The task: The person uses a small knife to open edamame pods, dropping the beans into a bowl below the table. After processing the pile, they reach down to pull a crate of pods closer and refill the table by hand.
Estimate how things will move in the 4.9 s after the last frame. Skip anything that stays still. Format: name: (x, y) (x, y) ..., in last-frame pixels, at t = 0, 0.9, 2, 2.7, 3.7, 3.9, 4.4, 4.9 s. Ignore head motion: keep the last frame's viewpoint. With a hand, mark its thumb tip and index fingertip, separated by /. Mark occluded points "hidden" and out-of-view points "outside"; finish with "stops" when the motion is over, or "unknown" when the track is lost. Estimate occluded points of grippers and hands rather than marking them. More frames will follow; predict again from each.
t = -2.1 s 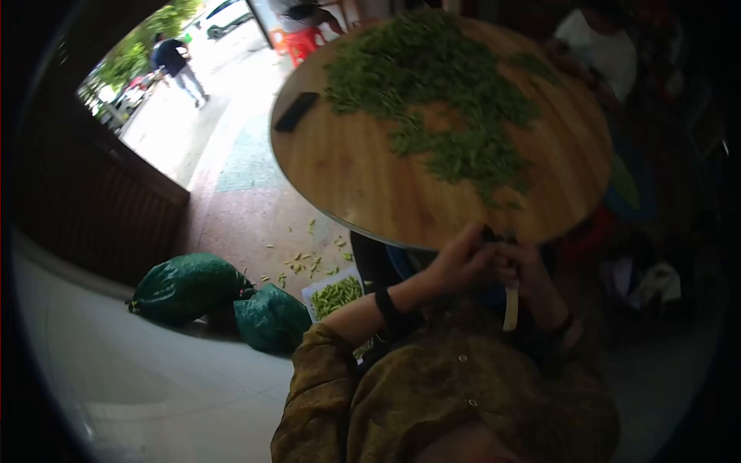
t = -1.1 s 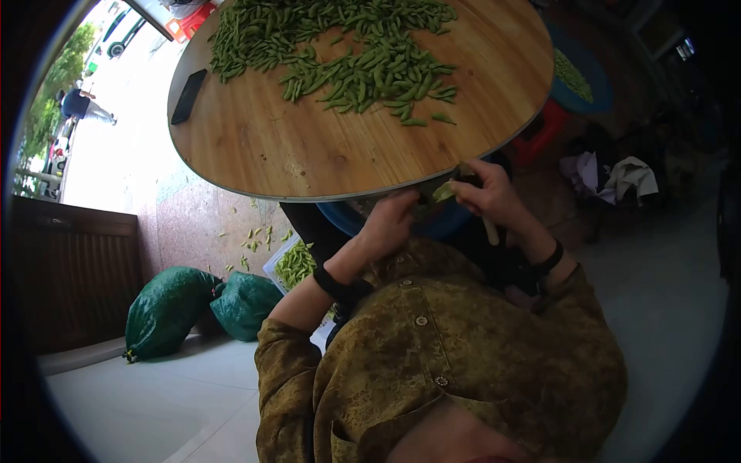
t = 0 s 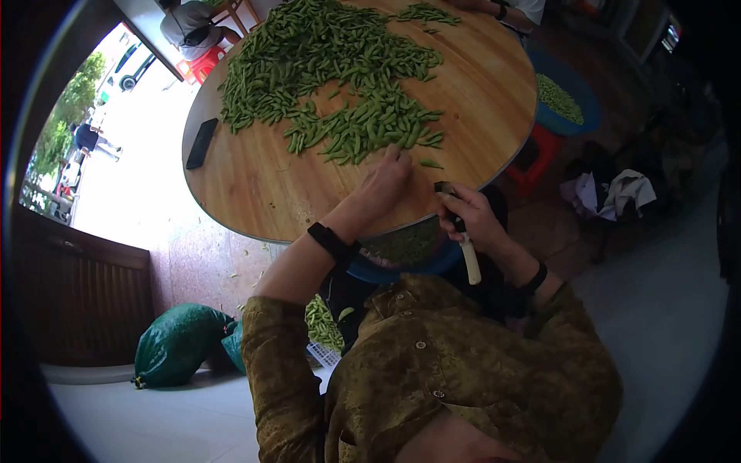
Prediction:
small knife with cream handle: (462, 237) (445, 239) (437, 250) (419, 201) (413, 227) (411, 232) (426, 234) (452, 221)
green edamame pod: (404, 174) (405, 183) (398, 183) (405, 215) (394, 238) (396, 238) hidden hidden
left hand: (400, 176)/(404, 167) (397, 191)/(401, 193) (395, 196)/(387, 195) (397, 211)/(395, 218) (387, 241)/(389, 244) (386, 242)/(390, 247) (350, 248)/(349, 240) (429, 168)/(420, 160)
right hand: (445, 198)/(435, 197) (423, 204)/(405, 202) (415, 201)/(398, 192) (408, 209)/(413, 190) (404, 241)/(413, 231) (405, 245)/(411, 229) (423, 241)/(422, 228) (434, 223)/(436, 215)

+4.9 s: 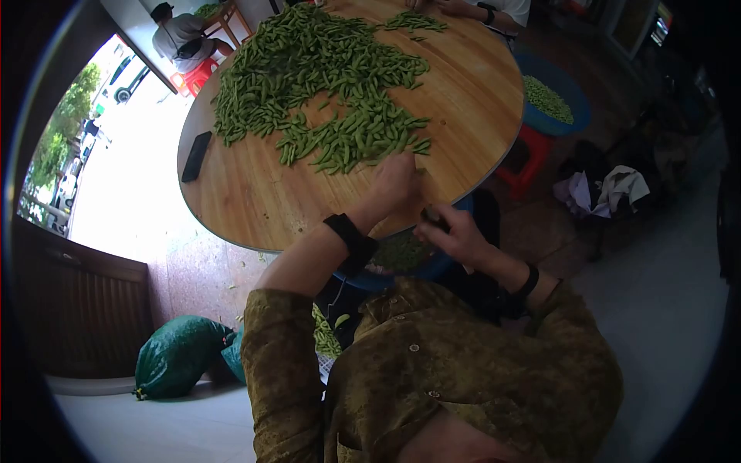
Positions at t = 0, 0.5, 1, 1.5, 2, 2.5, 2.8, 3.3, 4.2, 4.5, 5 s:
small knife with cream handle: (440, 226) (436, 243) (426, 248) (429, 249) (426, 242) (416, 241) (439, 240) (421, 238) (417, 254) (421, 256) (421, 257)
green edamame pod: (418, 171) (399, 204) (387, 204) (387, 219) (376, 235) hidden hidden hidden hidden hidden hidden
green edamame pod: hidden hidden hidden hidden hidden hidden hidden (367, 181) (373, 202) (376, 211) (379, 204)
left hand: (417, 174)/(408, 167) (394, 210)/(392, 203) (383, 214)/(385, 209) (374, 211)/(382, 207) (366, 242)/(370, 241) (351, 153)/(359, 145) (353, 153)/(361, 143) (365, 191)/(357, 188) (373, 213)/(370, 209) (371, 221)/(369, 221) (377, 218)/(368, 212)
right hand: (423, 228)/(424, 220) (419, 208)/(405, 201) (404, 219)/(384, 206) (400, 226)/(385, 215) (396, 236)/(401, 233) (394, 246)/(393, 239) (413, 222)/(404, 212) (401, 196)/(390, 194) (391, 218)/(380, 221) (395, 222)/(371, 217) (395, 213)/(381, 210)

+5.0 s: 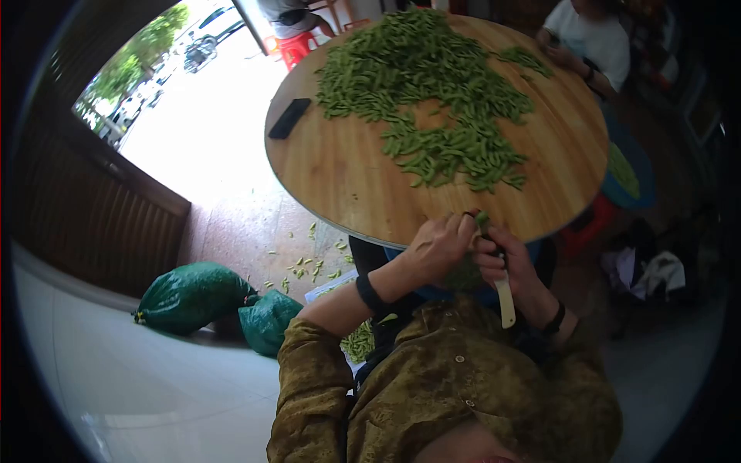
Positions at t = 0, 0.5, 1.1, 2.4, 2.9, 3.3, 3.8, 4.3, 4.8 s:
small knife with cream handle: (501, 279) (500, 248) (488, 250) (502, 277) (497, 272) (502, 275) (500, 277) (504, 282) (504, 260)
green edamame pod: (480, 220) (480, 226) (477, 253) hidden hidden hidden hidden hidden hidden
left hand: (475, 232)/(470, 224) (473, 238)/(471, 240) (473, 267)/(467, 262) (472, 196)/(471, 193) (470, 221)/(470, 225) (471, 228)/(473, 232) (469, 230)/(470, 232) (473, 229)/(469, 227) (473, 233)/(468, 242)
right hand: (491, 233)/(480, 226) (485, 231)/(487, 227) (483, 257)/(488, 243) (485, 240)/(483, 247) (489, 235)/(477, 233) (494, 235)/(475, 225) (489, 243)/(473, 222) (494, 232)/(476, 219) (486, 237)/(479, 232)

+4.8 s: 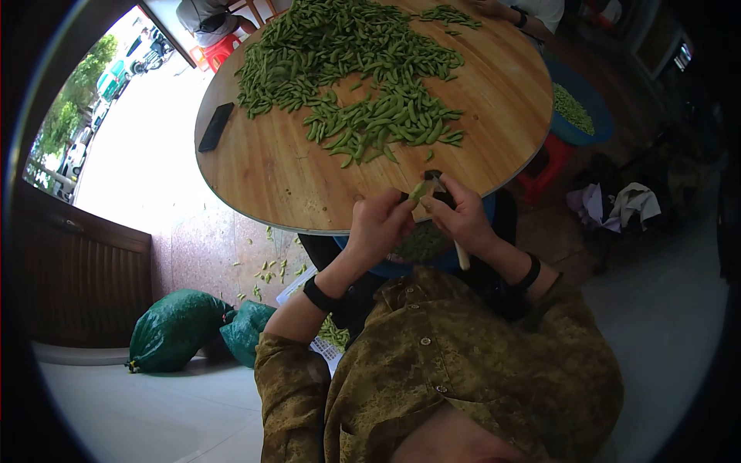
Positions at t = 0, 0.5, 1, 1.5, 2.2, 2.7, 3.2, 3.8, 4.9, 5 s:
small knife with cream handle: (452, 226) (428, 209) (427, 223) (439, 234) (467, 236) (455, 243) (454, 244) (463, 251) (433, 213) (430, 216)
green edamame pod: (418, 192) (414, 212) hidden hidden hidden hidden hidden hidden hidden hidden
green edamame pod: hidden hidden hidden hidden hidden (417, 189) (417, 190) (423, 197) (421, 215) (420, 219)
left hand: (411, 203)/(408, 214) (411, 226)/(404, 223) (418, 249)/(411, 245) (331, 292)/(324, 298) (388, 161)/(385, 156) (413, 200)/(415, 198) (411, 201)/(413, 200) (414, 204)/(417, 202) (418, 223)/(423, 224) (417, 227)/(421, 229)
right hand: (426, 205)/(418, 201) (422, 222)/(423, 203) (421, 235)/(420, 221) (438, 245)/(435, 237) (450, 200)/(435, 197) (436, 205)/(415, 189) (435, 208)/(413, 190) (441, 205)/(419, 197) (430, 222)/(432, 202) (429, 226)/(431, 206)

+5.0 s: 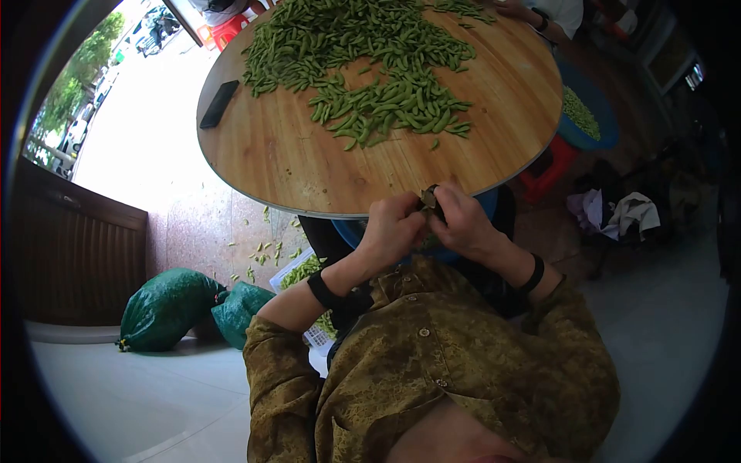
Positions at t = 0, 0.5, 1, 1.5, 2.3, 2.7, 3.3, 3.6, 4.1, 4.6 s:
small knife with cream handle: (433, 205) (433, 229) (441, 215) (457, 231) (462, 240) (462, 241) (461, 233) (463, 221) (462, 238) (464, 250)
green edamame pod: hidden hidden hidden (421, 169) (422, 183) (422, 182) (428, 179) (430, 191) hidden hidden
left hand: (419, 216)/(423, 218) (329, 263)/(326, 258) (366, 132)/(356, 123) (412, 182)/(411, 184) (407, 188)/(410, 187) (414, 195)/(406, 184) (411, 179)/(419, 191) (419, 195)/(422, 205) (428, 200)/(414, 199) (430, 219)/(427, 205)
right hand: (432, 216)/(435, 195) (433, 236)/(436, 219) (434, 224)/(437, 210) (437, 189)/(417, 182) (439, 200)/(418, 190) (439, 194)/(419, 184) (446, 188)/(433, 189) (444, 178)/(444, 185) (434, 202)/(433, 203) (435, 213)/(432, 218)

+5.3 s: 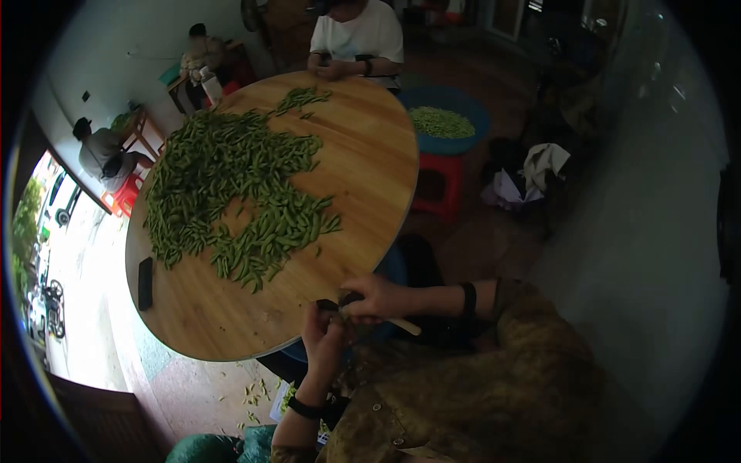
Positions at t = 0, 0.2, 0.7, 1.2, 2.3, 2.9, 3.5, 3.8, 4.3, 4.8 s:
small knife with cream handle: (383, 316) (382, 313) (377, 301) (373, 316) (356, 318) (359, 320) (365, 324) (362, 322) (364, 314) (383, 318)
green edamame pod: hidden hidden hidden hidden (301, 290) (309, 292) (311, 291) (306, 293) (329, 310) (349, 321)
left hand: (337, 317)/(334, 309) (338, 321)/(334, 307) (348, 326)/(347, 313) (304, 353)/(299, 353) (299, 296)/(304, 300) (305, 300)/(309, 300) (311, 304)/(304, 300) (309, 308)/(303, 308) (321, 317)/(330, 322) (342, 326)/(349, 331)
right hand: (344, 311)/(343, 309) (341, 316)/(340, 307) (346, 300)/(346, 298) (339, 306)/(334, 305) (324, 298)/(316, 303) (328, 301)/(310, 301) (328, 296)/(312, 295) (329, 299)/(323, 299) (337, 305)/(335, 307) (354, 319)/(353, 316)

